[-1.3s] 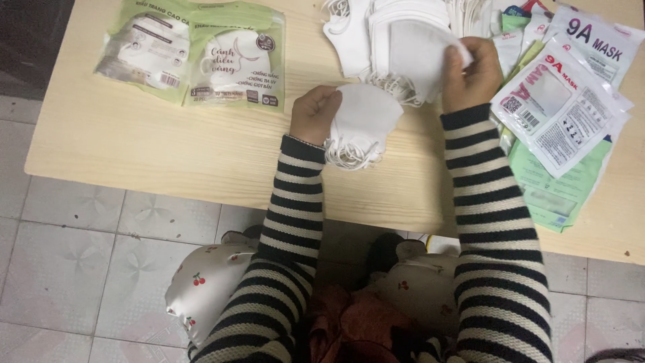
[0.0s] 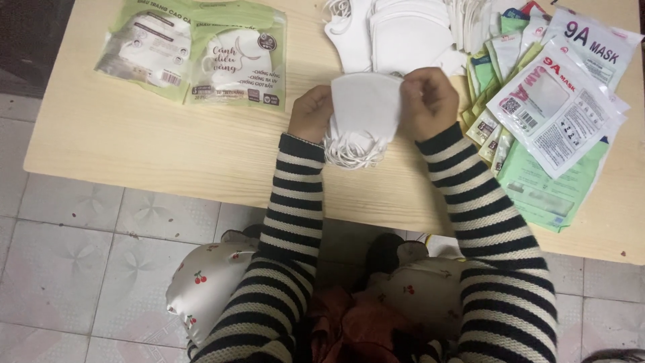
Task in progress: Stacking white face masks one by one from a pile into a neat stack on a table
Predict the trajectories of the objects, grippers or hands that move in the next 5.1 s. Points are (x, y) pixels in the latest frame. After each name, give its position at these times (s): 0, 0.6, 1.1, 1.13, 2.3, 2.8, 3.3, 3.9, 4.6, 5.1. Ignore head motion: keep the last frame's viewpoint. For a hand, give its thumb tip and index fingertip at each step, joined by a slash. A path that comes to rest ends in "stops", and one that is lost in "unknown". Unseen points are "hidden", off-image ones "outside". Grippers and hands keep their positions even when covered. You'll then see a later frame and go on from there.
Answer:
white face mask: (367, 109) (368, 105) (359, 114) (359, 114) (398, 124) (365, 131) (369, 125) (370, 127) (370, 127) hidden
white face mask: hidden hidden hidden hidden hidden hidden (402, 44) (408, 45) (413, 52) (369, 113)
left hand: (337, 93)/(344, 94) (337, 94)/(343, 93) (345, 98)/(353, 95) (345, 98)/(353, 95) (344, 98)/(349, 94) (347, 99)/(355, 97) (345, 99)/(350, 94) (350, 107)/(347, 78) (347, 102)/(354, 99) (338, 86)/(346, 86)
right hand: (407, 83)/(406, 80) (403, 83)/(406, 85) (360, 104)/(368, 75) (359, 104)/(368, 75) (400, 88)/(408, 85) (362, 101)/(363, 88) (409, 66)/(419, 47) (421, 55)/(464, 16) (455, 49)/(465, 44) (404, 103)/(409, 96)

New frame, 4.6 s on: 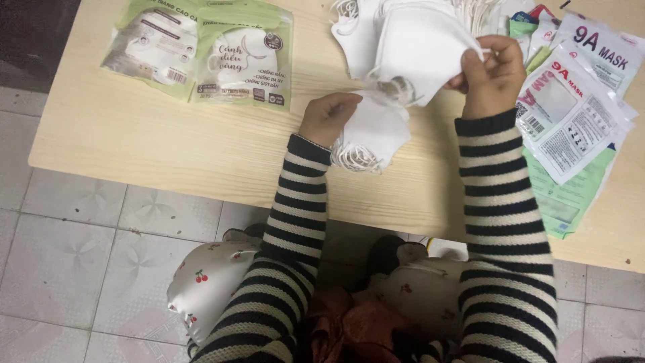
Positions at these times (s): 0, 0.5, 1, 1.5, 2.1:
white face mask: (421, 52) (375, 113) (408, 88) (374, 109) (298, 85)
left hand: (353, 102)/(360, 98) (344, 85)/(353, 86) (341, 86)/(344, 81) (344, 85)/(351, 82) (277, 76)/(289, 67)
right hand: (465, 50)/(475, 45) (410, 103)/(416, 97) (443, 82)/(447, 76) (409, 99)/(411, 94) (360, 128)/(378, 90)

